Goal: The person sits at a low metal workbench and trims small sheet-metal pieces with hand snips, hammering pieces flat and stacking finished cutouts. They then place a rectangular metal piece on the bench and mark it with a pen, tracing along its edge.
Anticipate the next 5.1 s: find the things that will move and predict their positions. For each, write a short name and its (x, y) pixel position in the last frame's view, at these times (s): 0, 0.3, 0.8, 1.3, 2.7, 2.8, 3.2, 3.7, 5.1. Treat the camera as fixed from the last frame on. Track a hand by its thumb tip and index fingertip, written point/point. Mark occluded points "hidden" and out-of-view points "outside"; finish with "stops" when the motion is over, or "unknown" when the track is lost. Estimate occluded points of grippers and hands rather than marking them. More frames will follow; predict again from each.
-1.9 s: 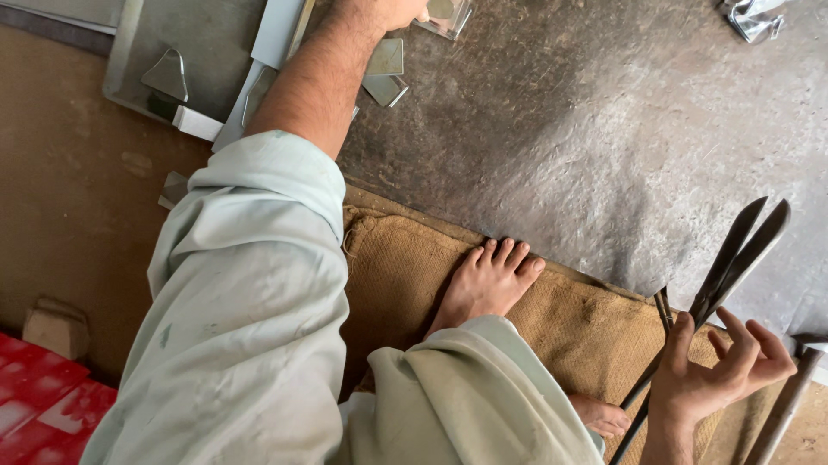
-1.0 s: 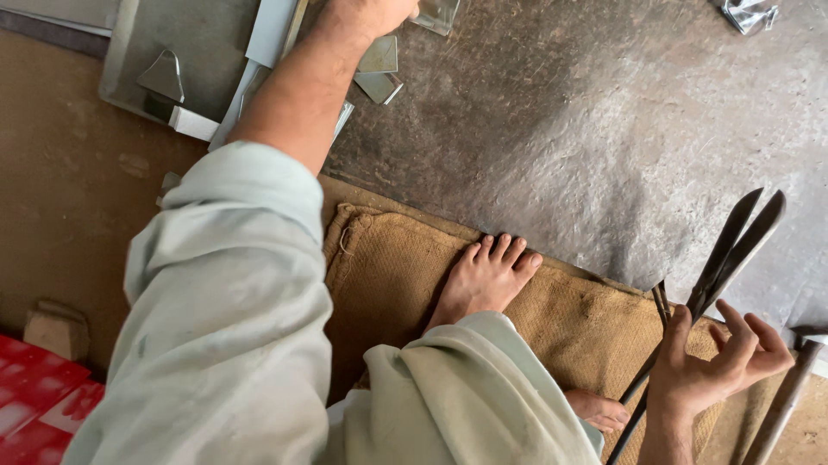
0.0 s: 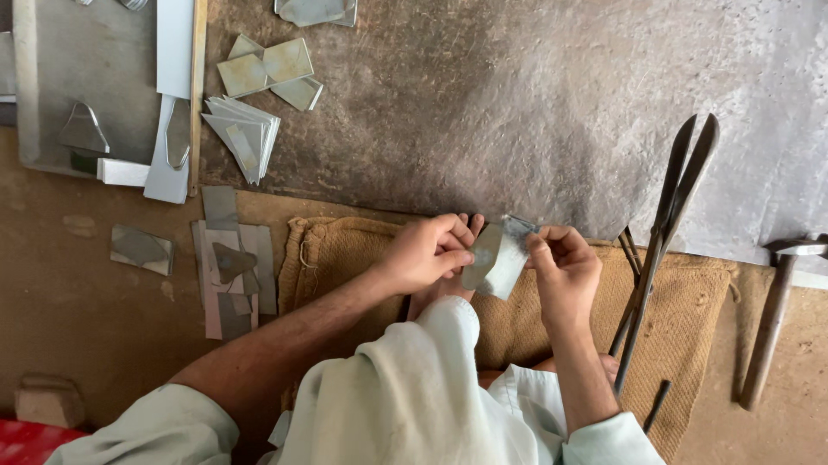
oval metal template: (481, 256) (471, 266) (463, 261) (455, 255) (455, 255) (455, 255) (455, 255) (455, 255) (487, 250)
thin stack of sheet-metal blanks: (507, 258) (524, 258) (507, 217) (513, 237) (536, 221) (531, 222) (533, 227) (532, 219) (557, 245)
left hand: (469, 257)/(466, 244) (490, 252)/(477, 208) (515, 224)/(502, 198) (511, 244)/(530, 202) (519, 209)/(541, 146) (531, 229)/(555, 184) (535, 235)/(557, 194) (522, 218)/(544, 184) (485, 246)/(484, 232)
right hand: (535, 236)/(536, 237) (557, 235)/(558, 231) (494, 264)/(520, 215) (489, 277)/(493, 236) (516, 256)/(522, 223) (508, 259)/(527, 219) (522, 269)/(543, 220) (516, 264)/(537, 216) (569, 264)/(579, 244)

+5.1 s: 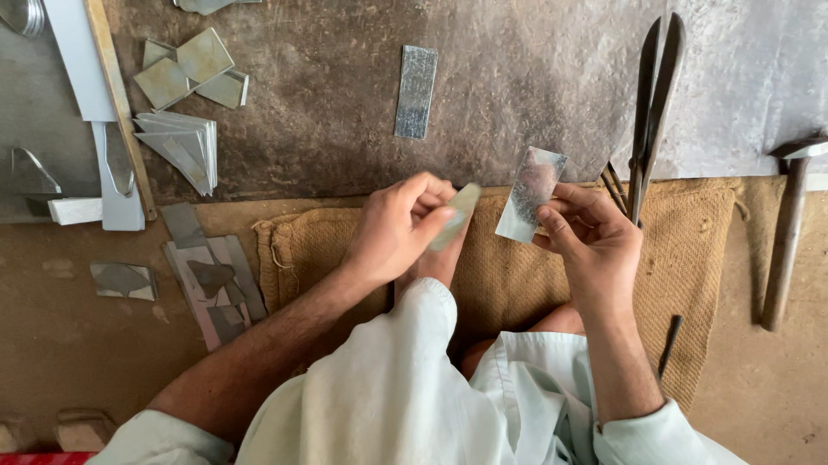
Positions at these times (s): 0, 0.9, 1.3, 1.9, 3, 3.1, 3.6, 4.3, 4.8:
oval metal template: (454, 216) (498, 203) (498, 204) (503, 212) (493, 213) (494, 210) (523, 205) (600, 100) (630, 119)
thin stack of sheet-metal blanks: (530, 195) (510, 200) (508, 203) (504, 209) (494, 212) (496, 209) (524, 202) (603, 99) (633, 114)
left hand: (451, 212)/(447, 196) (494, 198)/(489, 181) (495, 198)/(488, 181) (492, 182)/(494, 170) (480, 185)/(479, 171) (481, 181)/(479, 167) (510, 176)/(510, 158) (594, 106)/(596, 77) (620, 126)/(623, 94)
right hand: (545, 213)/(554, 190) (518, 220)/(522, 191) (520, 222)/(521, 193) (525, 223)/(532, 192) (508, 230)/(513, 181) (508, 232)/(514, 179) (535, 231)/(552, 174) (588, 289)/(619, 279) (609, 298)/(610, 276)

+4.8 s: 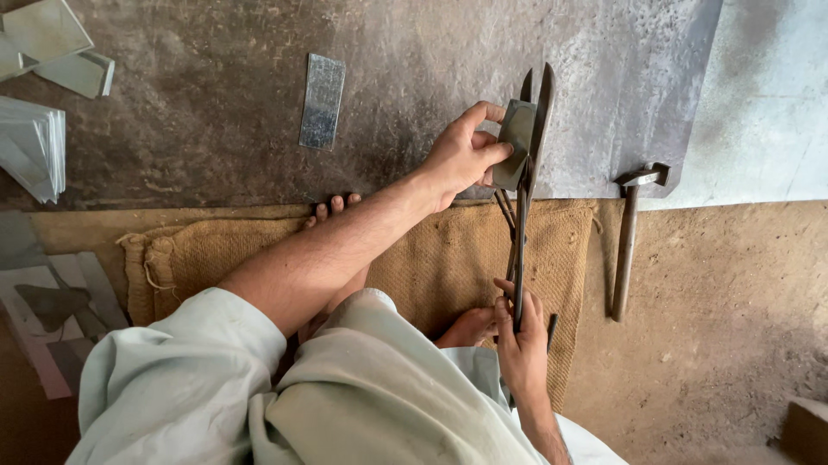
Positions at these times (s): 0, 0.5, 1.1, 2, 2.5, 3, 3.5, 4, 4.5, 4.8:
oval metal template: (514, 146) (511, 150) (510, 149) (505, 166) (499, 180) (494, 183) (491, 185) (487, 163) (487, 156) (497, 145)
thin stack of sheet-metal blanks: (516, 142) (513, 145) (512, 145) (508, 162) (499, 175) (493, 188) (491, 187) (484, 165) (487, 157) (497, 145)
left hand: (507, 152)/(509, 124) (505, 154)/(506, 128) (501, 154)/(501, 129) (502, 172)/(505, 159) (495, 184)/(500, 169) (486, 192)/(495, 173) (485, 188)/(496, 170) (471, 166)/(494, 149) (478, 150)/(500, 141) (488, 129)/(498, 113)
right hand: (500, 303)/(501, 282) (503, 303)/(495, 286) (500, 291)/(496, 291) (498, 292)/(496, 287) (495, 296)/(497, 292) (501, 301)/(487, 297) (504, 301)/(477, 310) (502, 301)/(485, 299) (499, 302)/(493, 306) (499, 295)/(502, 289)

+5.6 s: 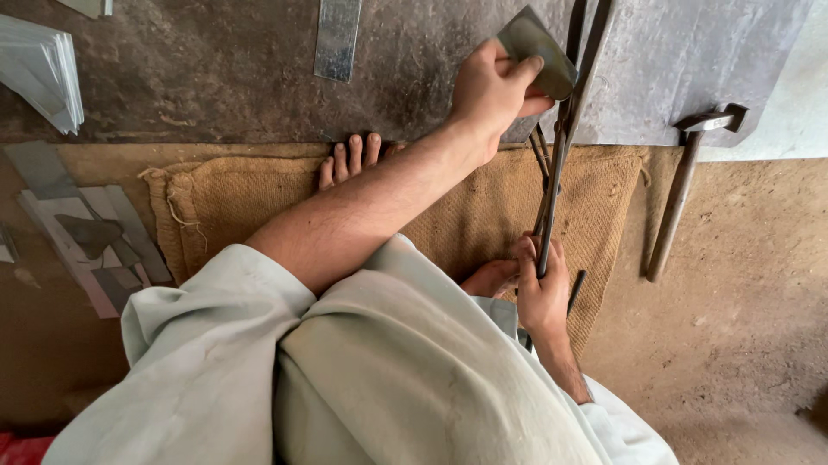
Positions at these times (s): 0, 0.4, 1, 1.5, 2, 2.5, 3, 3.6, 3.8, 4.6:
oval metal template: (541, 57) (562, 48) (560, 53) (555, 71) (555, 81) (555, 78) (555, 96) (546, 113) (542, 116) (530, 112)
thin stack of sheet-metal blanks: (537, 52) (561, 47) (557, 46) (554, 66) (556, 76) (555, 75) (557, 93) (546, 111) (542, 114) (531, 109)
left hand: (536, 61)/(533, 52) (552, 36)/(547, 16) (546, 58)/(551, 41) (546, 77)/(547, 67) (545, 86)/(547, 74) (543, 83)/(547, 51) (544, 100)/(549, 83) (541, 114)/(547, 105) (535, 121)/(543, 99) (516, 110)/(532, 93)
right hand: (526, 246)/(520, 241) (525, 238)/(532, 250) (529, 239)/(536, 229) (530, 247)/(538, 230) (532, 245)/(544, 220) (531, 240)/(537, 228) (535, 248)/(534, 238) (529, 256)/(521, 250) (522, 245)/(523, 238) (526, 247)/(526, 242)

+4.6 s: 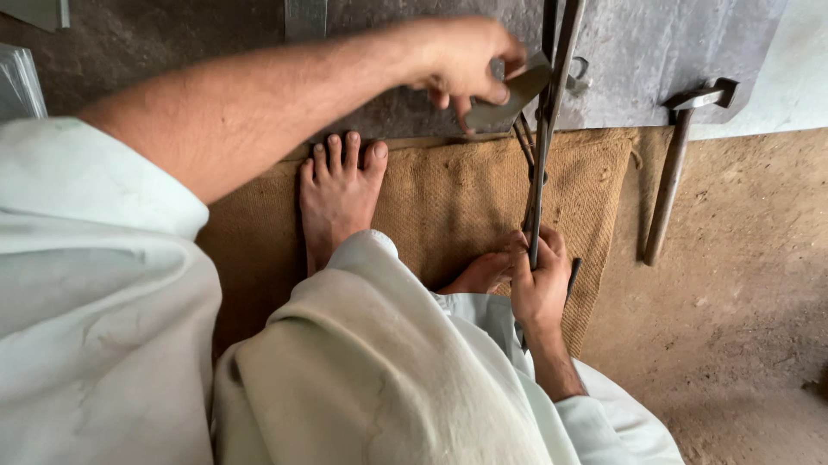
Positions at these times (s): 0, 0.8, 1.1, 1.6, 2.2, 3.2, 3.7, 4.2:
oval metal template: (512, 98) (510, 75) (516, 60) (516, 49) (542, 25) (529, 57) (494, 91) (267, 7)
thin stack of sheet-metal blanks: (514, 96) (511, 75) (515, 60) (514, 51) (542, 26) (534, 58) (501, 97) (265, 11)
left hand: (498, 97)/(514, 78) (491, 79)/(511, 56) (512, 58)/(521, 30) (511, 45)/(511, 39) (534, 11)/(529, 9) (520, 57)/(521, 48) (497, 93)/(476, 94) (263, 3)/(251, 7)
right hand: (518, 237)/(518, 232) (520, 242)/(525, 220) (524, 242)/(530, 234) (520, 233)/(524, 217) (519, 230)/(522, 223) (512, 226)/(520, 214) (514, 214)/(524, 218) (515, 217)/(523, 210)

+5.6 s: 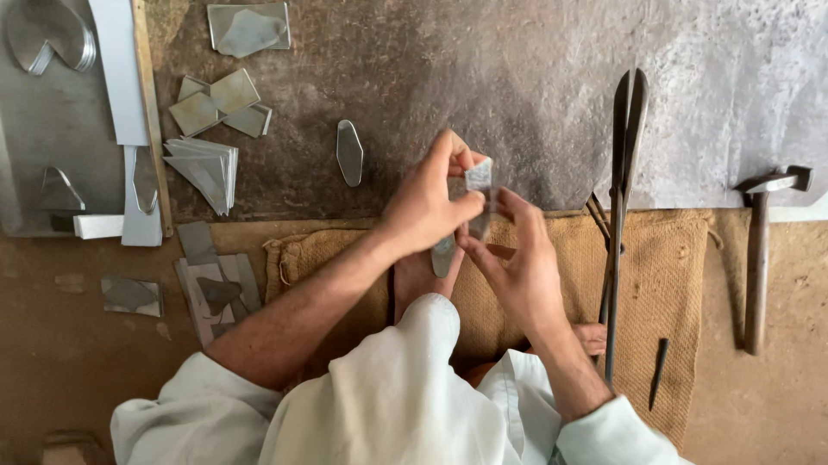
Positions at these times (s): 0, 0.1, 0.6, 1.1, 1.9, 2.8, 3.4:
oval metal template: (442, 254) (442, 254) (442, 254) (442, 254) (443, 246) (499, 243) (500, 246)
thin stack of sheet-metal blanks: (479, 198) (488, 190) (483, 226) (481, 227) (517, 246) (502, 244) (503, 248)
left hand: (478, 193)/(464, 164) (489, 209)/(480, 162) (478, 230)/(493, 189) (477, 234)/(493, 194) (450, 250)/(456, 213) (502, 227)/(502, 202) (506, 227)/(500, 193)
right hand: (471, 240)/(502, 194) (473, 242)/(495, 194) (480, 269)/(483, 224) (473, 268)/(482, 223) (529, 263)/(542, 230) (516, 264)/(519, 235) (517, 263)/(522, 236)

